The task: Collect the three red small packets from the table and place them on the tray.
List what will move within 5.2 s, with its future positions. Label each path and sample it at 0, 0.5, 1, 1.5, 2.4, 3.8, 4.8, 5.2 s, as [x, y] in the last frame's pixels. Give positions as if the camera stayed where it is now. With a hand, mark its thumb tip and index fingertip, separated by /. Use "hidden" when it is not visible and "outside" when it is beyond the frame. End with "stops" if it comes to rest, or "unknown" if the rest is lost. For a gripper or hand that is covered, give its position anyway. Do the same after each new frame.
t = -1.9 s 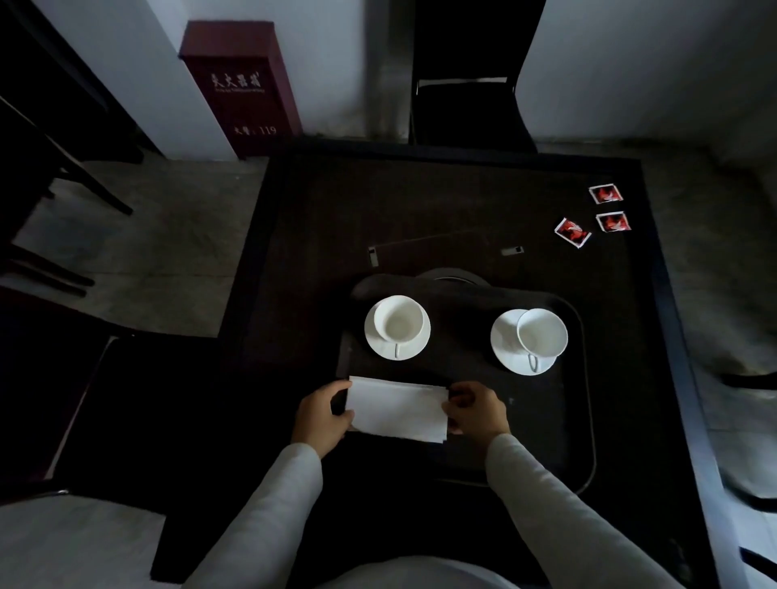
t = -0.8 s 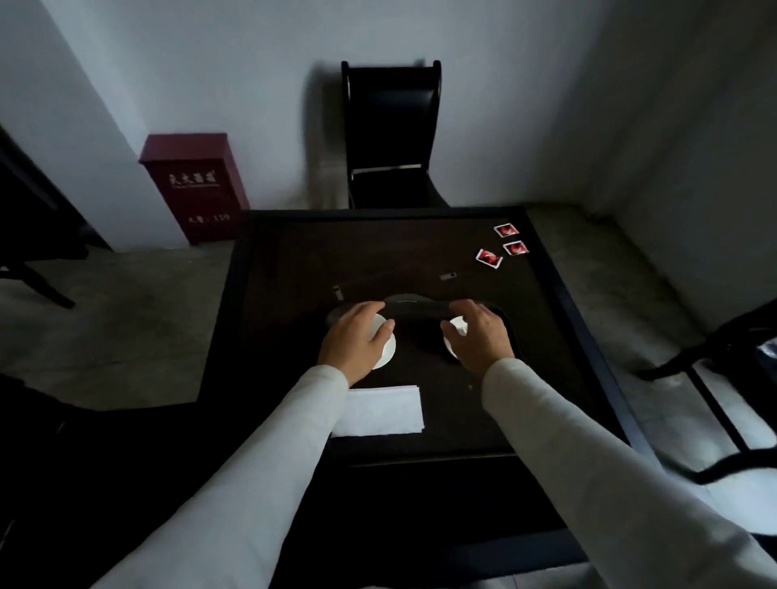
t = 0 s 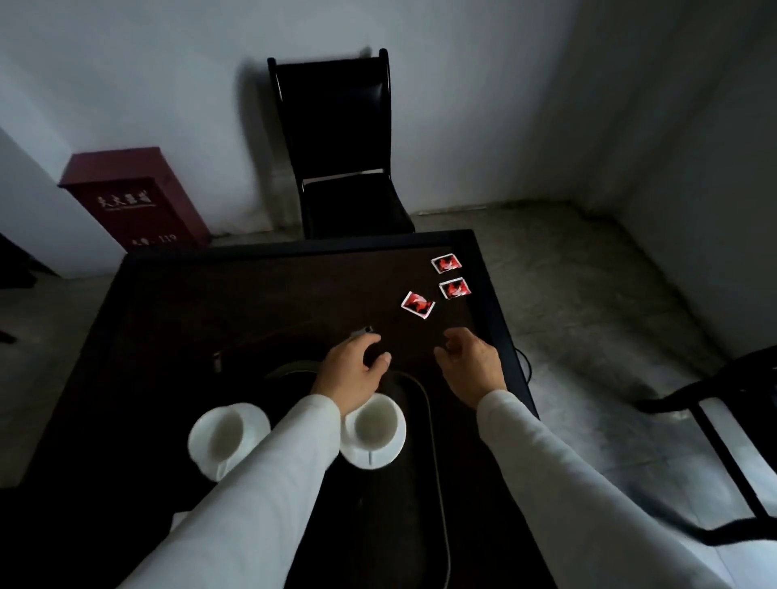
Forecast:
small red packet: [454, 288] [454, 288] [454, 288] [453, 289] [420, 299] [370, 313] hidden hidden
small red packet: [446, 262] [446, 262] [446, 262] [446, 262] [446, 262] [427, 253] outside outside
left hand: [388, 354]/[380, 336] [415, 303]/[409, 294] [418, 308]/[420, 292] [421, 296]/[422, 296] [422, 292]/[426, 291] [368, 310]/[375, 298] outside outside
right hand: [437, 349]/[446, 334] [424, 305]/[433, 296] [423, 304]/[415, 298] [456, 288]/[451, 274] [426, 296]/[433, 300] [421, 266]/[428, 253] outside outside

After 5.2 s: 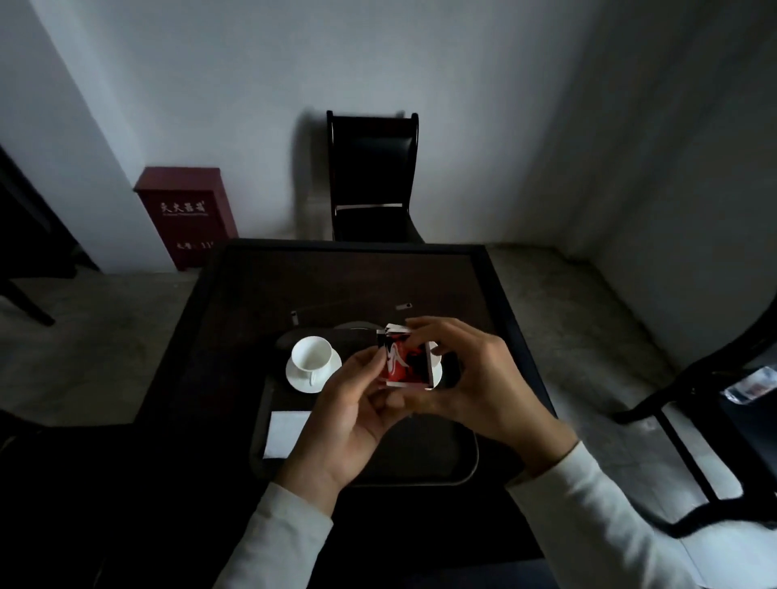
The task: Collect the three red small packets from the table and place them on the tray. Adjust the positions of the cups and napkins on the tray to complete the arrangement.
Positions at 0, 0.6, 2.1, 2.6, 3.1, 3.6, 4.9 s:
small red packet: [407, 361] [451, 360] [445, 450] [446, 450] [445, 445] stops
left hand: [385, 351]/[402, 349] [438, 342]/[456, 343] [433, 450]/[435, 435] [436, 452]/[433, 434] [357, 411]/[363, 405] [278, 349]/[284, 344] [291, 351]/[305, 359]
right hand: [394, 394]/[405, 342] [460, 392]/[460, 345] [453, 474]/[443, 436] [451, 472]/[440, 427] [415, 432]/[413, 412] [335, 341]/[337, 331] [330, 318]/[320, 327]

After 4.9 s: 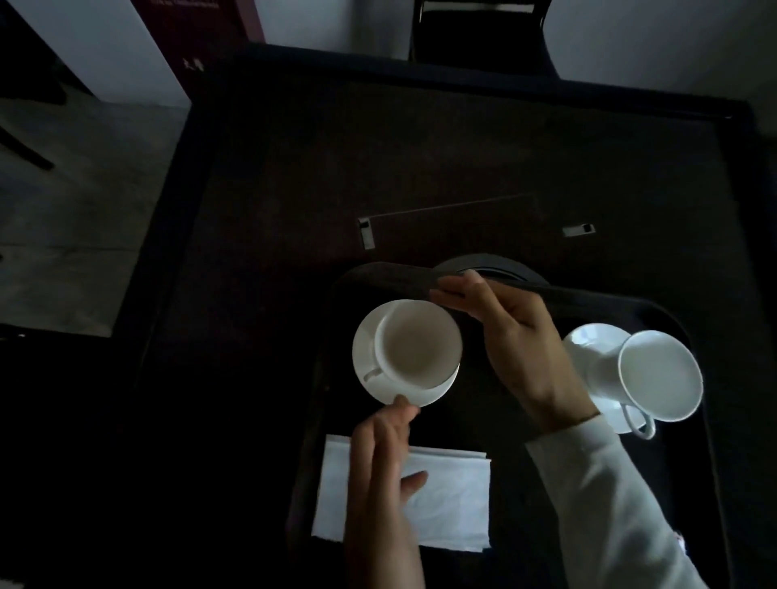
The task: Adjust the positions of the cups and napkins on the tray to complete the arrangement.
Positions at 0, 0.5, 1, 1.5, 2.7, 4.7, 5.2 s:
white teacup: [657, 376] [657, 376] [657, 376] [657, 376] [657, 376] [651, 373] [674, 365]
left hand: [395, 422]/[418, 403] [381, 397]/[416, 358] [344, 382]/[367, 350] [362, 384]/[378, 349] [364, 347]/[377, 327] [730, 300]/[689, 325] [689, 302]/[668, 302]
right hand: [468, 274]/[435, 285] [487, 293]/[452, 296] [514, 330]/[474, 319] [505, 347]/[462, 338] [495, 387]/[458, 358] unknown

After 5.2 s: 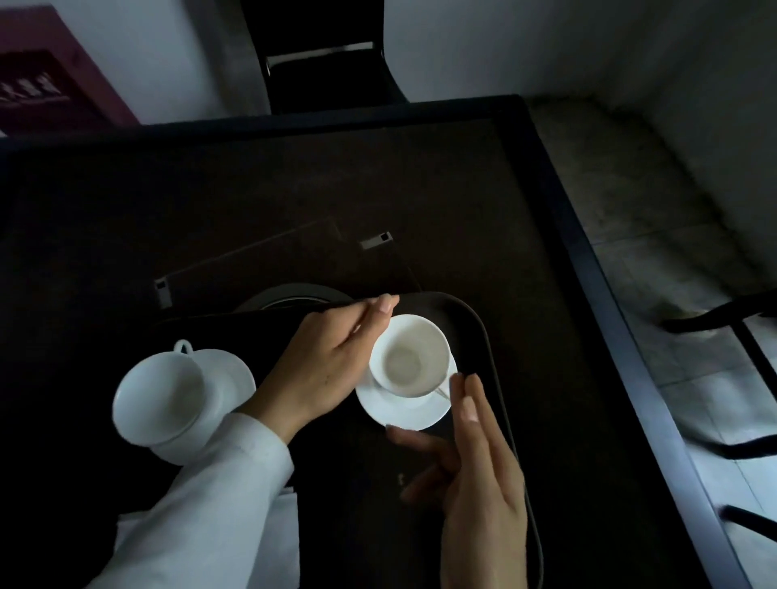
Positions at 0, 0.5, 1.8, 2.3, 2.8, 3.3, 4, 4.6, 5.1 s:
left hand: [386, 298]/[401, 297] [390, 304]/[388, 330] [365, 337]/[384, 320] [359, 370]/[373, 342] [353, 382]/[370, 354] [228, 556]/[244, 523] outside/[156, 548] outside/[158, 554] outside/[152, 552]
right hand: [467, 412]/[460, 364] [440, 415]/[439, 374] [447, 425]/[450, 374] [460, 385]/[453, 351] [458, 380]/[450, 346] [396, 505]/[393, 467] outside/[108, 535] outside/[175, 500] [174, 588]/[246, 486]

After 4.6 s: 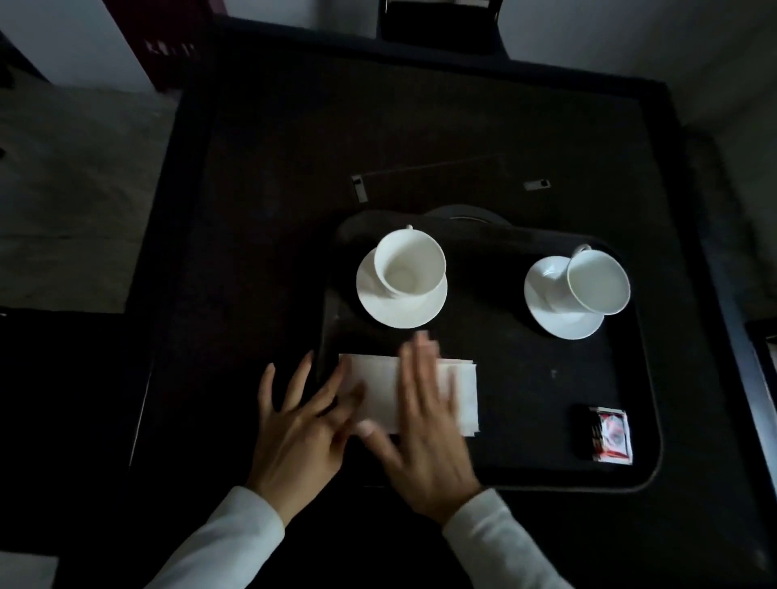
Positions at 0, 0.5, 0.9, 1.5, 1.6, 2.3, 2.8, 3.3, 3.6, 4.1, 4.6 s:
small red packet: [611, 436] [611, 436] [611, 436] [611, 436] [611, 436] [611, 436] [613, 437] [610, 429] [608, 422] [622, 422] [620, 422]
left hand: [350, 428]/[361, 392] [345, 419]/[360, 388] [350, 430]/[363, 392] [347, 420]/[359, 389] [348, 417]/[358, 389] [477, 416]/[474, 396] [600, 439]/[608, 420] [595, 430]/[593, 410] [602, 415]/[610, 405] [627, 411]/[619, 411] [608, 402]/[633, 408]
right hand: [361, 413]/[401, 348] [406, 407]/[443, 352] [359, 420]/[401, 350] [397, 421]/[425, 357] [404, 422]/[433, 356] [572, 416]/[589, 377] [610, 463]/[593, 383] [618, 456]/[599, 366] [618, 456]/[604, 376] [653, 465]/[644, 412] [640, 456]/[631, 406]

